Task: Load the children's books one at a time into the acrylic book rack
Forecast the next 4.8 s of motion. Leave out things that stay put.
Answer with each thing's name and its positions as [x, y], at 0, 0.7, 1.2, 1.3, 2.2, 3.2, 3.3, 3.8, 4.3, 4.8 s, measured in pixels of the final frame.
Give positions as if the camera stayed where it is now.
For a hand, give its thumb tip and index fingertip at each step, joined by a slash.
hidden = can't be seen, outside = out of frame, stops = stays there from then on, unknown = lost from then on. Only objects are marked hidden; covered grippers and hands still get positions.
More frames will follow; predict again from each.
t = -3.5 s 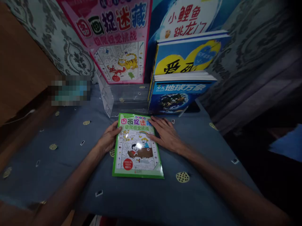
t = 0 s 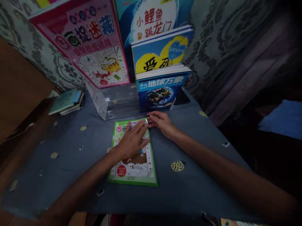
green hidden-picture puzzle book: [133, 149] [129, 149] [131, 152] [130, 153] [128, 154] [129, 152] [129, 153] [128, 153] [128, 146] [127, 141]
left hand: [150, 139]/[151, 126] [160, 194]/[166, 170] [111, 131]/[109, 125] [109, 131]/[109, 126] [124, 139]/[127, 135] [147, 144]/[143, 148] [148, 145]/[143, 148] [133, 183]/[143, 155] [134, 179]/[138, 147] [134, 172]/[139, 148]
right hand: [146, 116]/[147, 114] [143, 120]/[145, 118] [139, 133]/[136, 129] [139, 132]/[136, 129] [150, 123]/[153, 125] [156, 115]/[150, 116] [157, 116]/[149, 116] [146, 131]/[144, 131] [138, 125]/[138, 124] [137, 124]/[137, 121]

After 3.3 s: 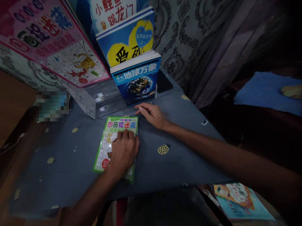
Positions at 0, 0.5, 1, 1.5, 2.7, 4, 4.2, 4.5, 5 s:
green hidden-picture puzzle book: [118, 146] [117, 146] [118, 140] [117, 135] [114, 134] [116, 137] stops
left hand: [135, 136]/[132, 139] [125, 171]/[131, 145] [126, 168]/[126, 139] [126, 161]/[127, 140] [121, 159]/[126, 150] [109, 130]/[107, 120] [110, 129]/[107, 120] [114, 123]/[115, 116] [123, 117]/[127, 110]
right hand: [139, 107]/[133, 108] [133, 122]/[132, 123] [125, 118]/[126, 117] [124, 118]/[125, 114] [128, 146]/[123, 134] [134, 160]/[122, 135] stops

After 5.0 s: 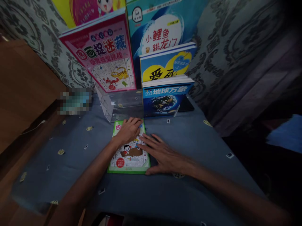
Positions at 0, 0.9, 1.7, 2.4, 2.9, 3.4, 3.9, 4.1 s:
green hidden-picture puzzle book: [129, 145] hidden [119, 136] [99, 70] [91, 33] [103, 60] [104, 65] [106, 66]

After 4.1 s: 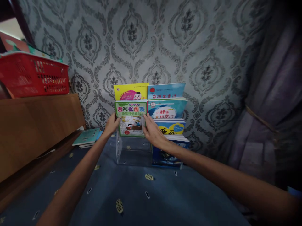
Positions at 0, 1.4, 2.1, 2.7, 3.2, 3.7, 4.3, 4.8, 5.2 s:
left hand: [119, 118]/[119, 118] [120, 120]/[120, 119] [120, 119]/[119, 115] [120, 118]/[120, 114] [120, 119]/[120, 115] [120, 119]/[120, 114] [120, 122]/[119, 115] [97, 145]/[97, 138] [90, 144]/[91, 137]
right hand: [142, 126]/[141, 112] [142, 129]/[139, 118] [140, 129]/[136, 119] [139, 131]/[135, 123] [141, 132]/[137, 124] [141, 134]/[137, 126] [141, 136]/[136, 128] [149, 183]/[139, 178] [158, 204]/[152, 200]

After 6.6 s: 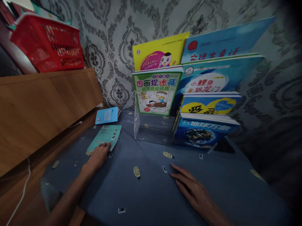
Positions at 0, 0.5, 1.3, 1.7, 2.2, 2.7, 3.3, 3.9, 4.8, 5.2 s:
teal paperback book: [105, 138] [107, 144] [119, 167] [144, 181] [182, 186] [188, 185] [189, 183] [192, 185] [192, 176] [193, 178]
left hand: [104, 152]/[111, 145] [105, 136]/[104, 133] [116, 155]/[117, 146] [133, 168]/[134, 156] [158, 171]/[159, 159] [165, 161]/[166, 153] [164, 161]/[163, 147] [165, 162]/[167, 153] [166, 154]/[167, 148] [171, 155]/[175, 151]
right hand: [176, 181]/[169, 175] [175, 180]/[168, 175] [176, 181]/[167, 176] [177, 180]/[168, 174] [186, 174]/[179, 163] [182, 170]/[174, 161] [170, 162]/[164, 150] [196, 165]/[186, 154] [194, 158]/[185, 151] [202, 158]/[191, 148]

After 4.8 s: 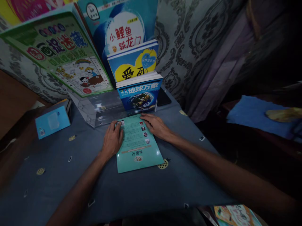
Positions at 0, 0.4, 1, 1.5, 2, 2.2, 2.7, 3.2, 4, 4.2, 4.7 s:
left hand: [122, 130]/[123, 122] [126, 128]/[130, 122] [143, 124]/[146, 118] [146, 130]/[148, 124] [149, 142]/[152, 133] [154, 155]/[155, 143] [158, 166]/[158, 153] [156, 163]/[158, 154] [146, 174]/[149, 156] [127, 178]/[129, 156] [121, 176]/[121, 154]
right hand: [144, 121]/[138, 118] [149, 118]/[141, 114] [150, 120]/[141, 112] [149, 119]/[141, 113] [145, 122]/[141, 114] [145, 124]/[141, 115] [145, 128]/[138, 123] [163, 155]/[151, 148] [160, 163]/[150, 150] [159, 165]/[149, 157] [148, 165]/[144, 145]

